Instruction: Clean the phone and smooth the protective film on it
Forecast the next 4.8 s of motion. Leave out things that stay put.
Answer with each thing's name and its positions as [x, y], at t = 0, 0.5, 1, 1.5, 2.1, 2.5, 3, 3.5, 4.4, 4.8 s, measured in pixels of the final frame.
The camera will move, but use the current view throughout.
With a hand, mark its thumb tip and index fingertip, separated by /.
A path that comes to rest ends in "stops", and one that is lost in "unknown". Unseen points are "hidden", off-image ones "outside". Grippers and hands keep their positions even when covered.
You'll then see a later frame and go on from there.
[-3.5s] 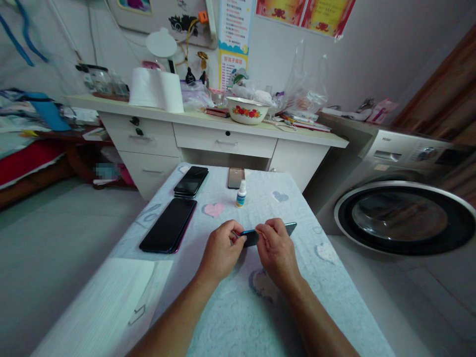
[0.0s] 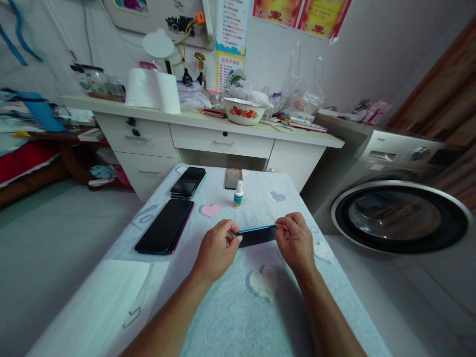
blue-edged smartphone: [257, 235] [260, 235] [254, 236] [246, 238] [280, 232] [251, 239] [258, 237] [260, 236] [255, 232] [255, 232]
left hand: [239, 237]/[238, 237] [236, 237]/[235, 236] [237, 238]/[236, 237] [240, 240]/[239, 237] [238, 241]/[241, 239] [241, 242]/[241, 239] [241, 241]/[239, 239] [237, 238]/[236, 236] [230, 232]/[230, 230] [229, 232]/[229, 231]
right hand: [282, 229]/[275, 224] [290, 225]/[283, 223] [275, 231]/[267, 226] [256, 239]/[247, 232] [248, 245]/[237, 235] [262, 239]/[253, 233] [282, 229]/[275, 225] [289, 224]/[285, 220] [286, 224]/[283, 224] [285, 222]/[283, 223]

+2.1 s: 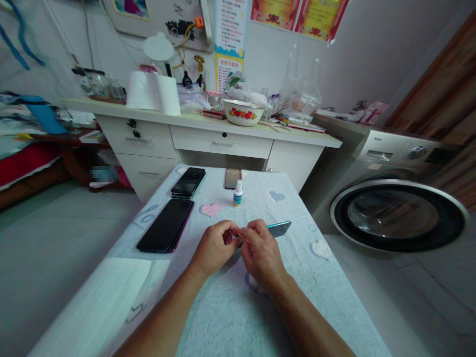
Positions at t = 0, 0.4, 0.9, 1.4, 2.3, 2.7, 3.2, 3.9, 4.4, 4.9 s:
blue-edged smartphone: [277, 229] [249, 236] [257, 235] [259, 233] [254, 230] [254, 230] [254, 230] [253, 230] [252, 225] [252, 224]
left hand: [237, 239]/[240, 237] [240, 239]/[240, 237] [240, 239]/[238, 237] [236, 236]/[235, 234] [229, 230]/[229, 228] [228, 230]/[228, 229] [229, 230]/[228, 228] [229, 230]/[229, 228] [228, 228]/[228, 225] [227, 226]/[230, 222]
right hand: [247, 242]/[236, 233] [261, 236]/[252, 230] [280, 226]/[273, 223] [287, 222]/[283, 218] [284, 222]/[281, 222] [283, 220]/[281, 221] [284, 225]/[280, 225] [280, 218]/[280, 217] [279, 219]/[278, 218] [277, 222]/[275, 219]

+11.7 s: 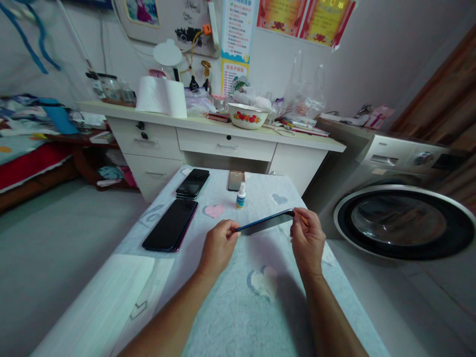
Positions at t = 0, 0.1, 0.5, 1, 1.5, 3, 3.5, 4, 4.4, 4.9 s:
blue-edged smartphone: [266, 223] [269, 225] [263, 226] [253, 233] [252, 235] [255, 234] stops
left hand: [238, 234]/[240, 231] [242, 237]/[244, 235] [240, 241]/[244, 237] [252, 243]/[250, 228] [250, 237]/[253, 233] [254, 240]/[254, 237] stops
right hand: [298, 219]/[295, 211] [299, 219]/[297, 210] [290, 221]/[286, 213] [277, 232]/[268, 220] [272, 238]/[261, 225] [263, 248]/[253, 233] [284, 236]/[276, 224] [269, 249]/[258, 233] [273, 244]/[264, 230] [280, 240]/[272, 227]

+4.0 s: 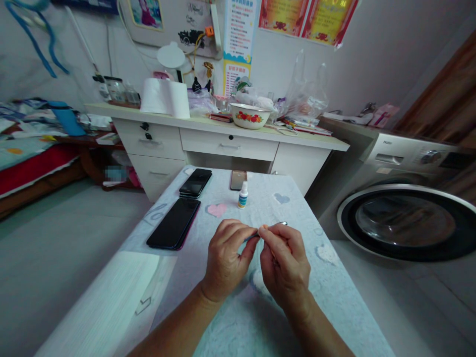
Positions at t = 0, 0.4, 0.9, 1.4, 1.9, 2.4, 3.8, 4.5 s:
left hand: [256, 238]/[259, 234] [255, 238]/[258, 234] [254, 238]/[256, 234] [257, 238]/[259, 235] [257, 240]/[260, 237] [257, 240]/[259, 236] [249, 232]/[250, 227] [249, 234]/[251, 230]
right hand: [270, 247]/[259, 230] [274, 241]/[265, 227] [281, 238]/[273, 224] [268, 248]/[257, 233] [288, 235]/[281, 225] [270, 247]/[259, 232] [279, 224]/[277, 221] [283, 228]/[278, 220]

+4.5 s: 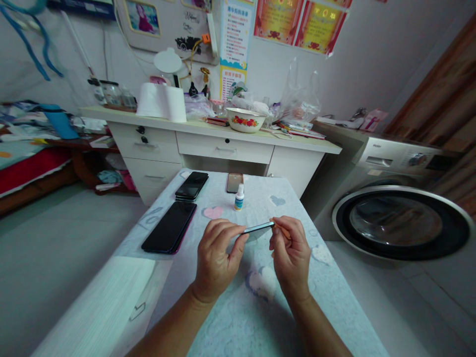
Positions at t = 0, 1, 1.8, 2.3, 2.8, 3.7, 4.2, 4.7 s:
blue-edged smartphone: [257, 230] [256, 233] [250, 228] [249, 228] [247, 227] [244, 225] [252, 223] [250, 233]
small orange cleaning tool: [284, 231] hidden [272, 231] [274, 229] [269, 230] [263, 229] [278, 225] [272, 225]
left hand: [245, 236]/[247, 232] [248, 238]/[250, 236] [236, 233]/[236, 231] [236, 233]/[236, 231] [233, 230]/[234, 228] [228, 224]/[228, 221] [232, 225]/[232, 222] [228, 242]/[231, 241]
right hand: [277, 230]/[273, 221] [276, 237]/[268, 224] [264, 228]/[260, 224] [267, 228]/[265, 219] [262, 229]/[258, 222] [255, 229]/[254, 225] [272, 224]/[269, 219] [272, 226]/[268, 223]

